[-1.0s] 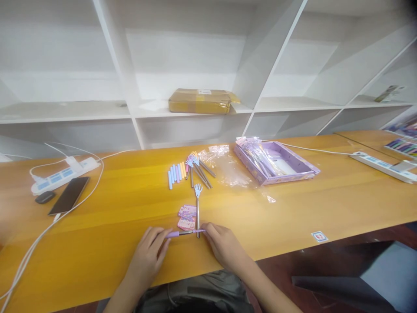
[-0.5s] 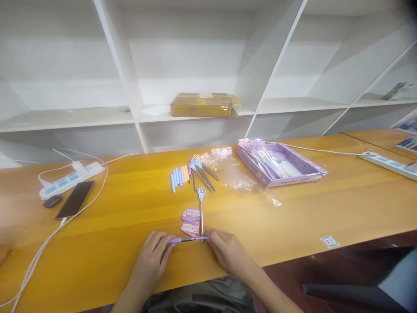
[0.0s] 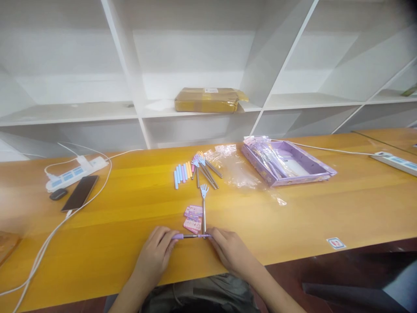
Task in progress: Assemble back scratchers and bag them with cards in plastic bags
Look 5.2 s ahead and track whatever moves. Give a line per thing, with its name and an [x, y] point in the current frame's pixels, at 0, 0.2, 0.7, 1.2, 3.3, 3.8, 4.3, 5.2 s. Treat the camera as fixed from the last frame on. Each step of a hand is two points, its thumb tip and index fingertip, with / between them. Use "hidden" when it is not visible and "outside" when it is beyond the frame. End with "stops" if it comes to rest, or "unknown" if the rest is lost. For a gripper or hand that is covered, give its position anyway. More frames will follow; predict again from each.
purple telescopic back scratcher: [189, 237] [189, 237] [188, 237] [189, 238] [200, 227] [209, 228] [201, 225] [207, 226]
left hand: [175, 239]/[179, 235] [175, 239]/[178, 236] [174, 240]/[181, 233] [170, 241]/[183, 233] [116, 241]/[119, 235] [117, 241]/[119, 236] [122, 240]/[119, 236] [119, 244]/[122, 236]

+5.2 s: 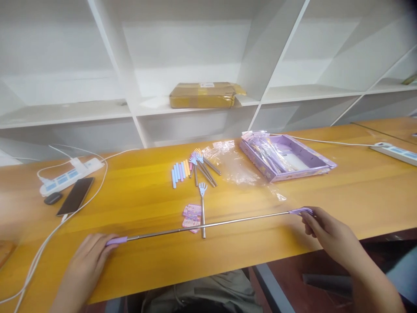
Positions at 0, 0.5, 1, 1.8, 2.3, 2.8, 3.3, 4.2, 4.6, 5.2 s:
purple telescopic back scratcher: [206, 225] [207, 224] [207, 227] [204, 229] [201, 232] [208, 230] [213, 219] [186, 232] stops
left hand: [116, 247]/[120, 239] [113, 257]/[118, 248] [113, 260]/[117, 249] [119, 264]/[125, 251] [116, 264]/[122, 252] [121, 254]/[123, 246] [141, 240]/[143, 235] [170, 235]/[174, 232] stops
right hand: [303, 213]/[305, 220] [302, 205]/[304, 213] [297, 206]/[302, 216] [289, 207]/[288, 208] [288, 211]/[284, 211] [301, 214]/[294, 214] [291, 214]/[285, 209] [212, 232]/[209, 235] stops

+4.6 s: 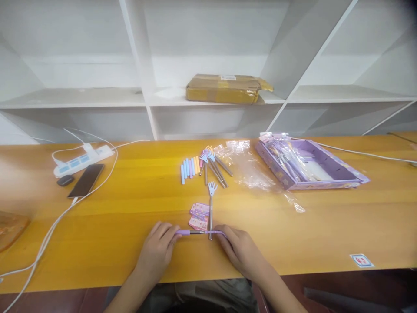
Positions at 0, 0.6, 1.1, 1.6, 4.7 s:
purple telescopic back scratcher: [195, 232] [196, 233] [195, 234] [191, 241] [221, 235]
left hand: [178, 235]/[181, 230] [178, 236]/[181, 232] [181, 239]/[181, 231] [150, 253]/[145, 251] [129, 250]/[126, 249]
right hand: [220, 235]/[214, 236] [219, 236]/[213, 236] [220, 236]/[214, 235] [245, 238]/[235, 235] [332, 237]/[325, 235]

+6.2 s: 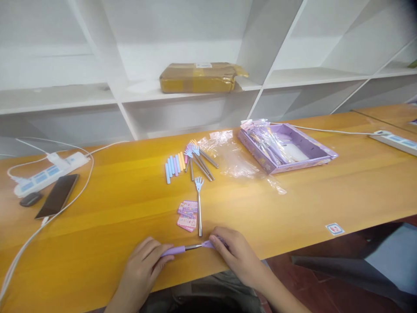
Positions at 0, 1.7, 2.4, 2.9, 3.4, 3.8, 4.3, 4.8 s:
purple telescopic back scratcher: [189, 248] [142, 222] [160, 232] [190, 259] [203, 237] [224, 220] [197, 248] [201, 243]
clear plastic bag: hidden [242, 145] [143, 225] [166, 246] [190, 255] [149, 254] [137, 241] [127, 238]
left hand: [170, 255]/[173, 246] [146, 247]/[154, 240] [166, 254]/[172, 245] outside/[195, 311] outside/[204, 308] [148, 260]/[148, 265] [129, 233]/[130, 233] [134, 230]/[135, 232]
right hand: [210, 233]/[213, 247] [247, 152]/[245, 153] [173, 275]/[165, 269] [188, 272]/[180, 265] [206, 238]/[197, 234] [226, 225]/[217, 224] [206, 252]/[193, 245] [211, 245]/[197, 237]

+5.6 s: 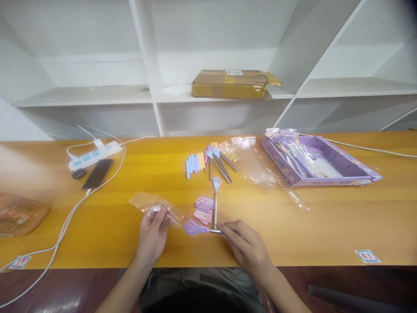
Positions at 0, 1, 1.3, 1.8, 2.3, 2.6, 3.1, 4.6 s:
purple telescopic back scratcher: [218, 231] [218, 230] [215, 229] [204, 228] [192, 228] [190, 227] [187, 224] [177, 216]
clear plastic bag: [160, 210] [169, 218] [174, 217] [164, 214] [164, 214] [157, 210] [159, 211] [174, 213]
left hand: [165, 209]/[162, 209] [182, 219]/[180, 222] [183, 221]/[181, 219] [171, 214]/[171, 212] [188, 225]/[188, 224] [183, 217]/[184, 220] [179, 215]/[181, 218] [193, 227]/[194, 231]
right hand: [231, 234]/[218, 223] [225, 233]/[214, 224] [219, 235]/[212, 227] [220, 231]/[229, 245] [208, 234]/[211, 247] [212, 244]/[208, 246] [219, 249]/[219, 262] [212, 262]/[203, 245]

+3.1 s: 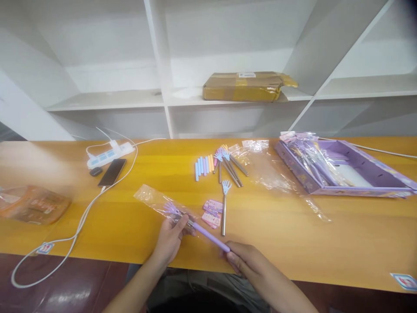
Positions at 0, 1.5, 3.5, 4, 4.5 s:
purple telescopic back scratcher: [195, 225] [185, 216] hidden [195, 224] [178, 226]
clear plastic bag: [167, 210] [182, 213] hidden [194, 215] [177, 221]
left hand: [187, 215]/[188, 218] [201, 228]/[202, 232] unknown
right hand: [226, 253]/[227, 266] [219, 266]/[210, 247] unknown

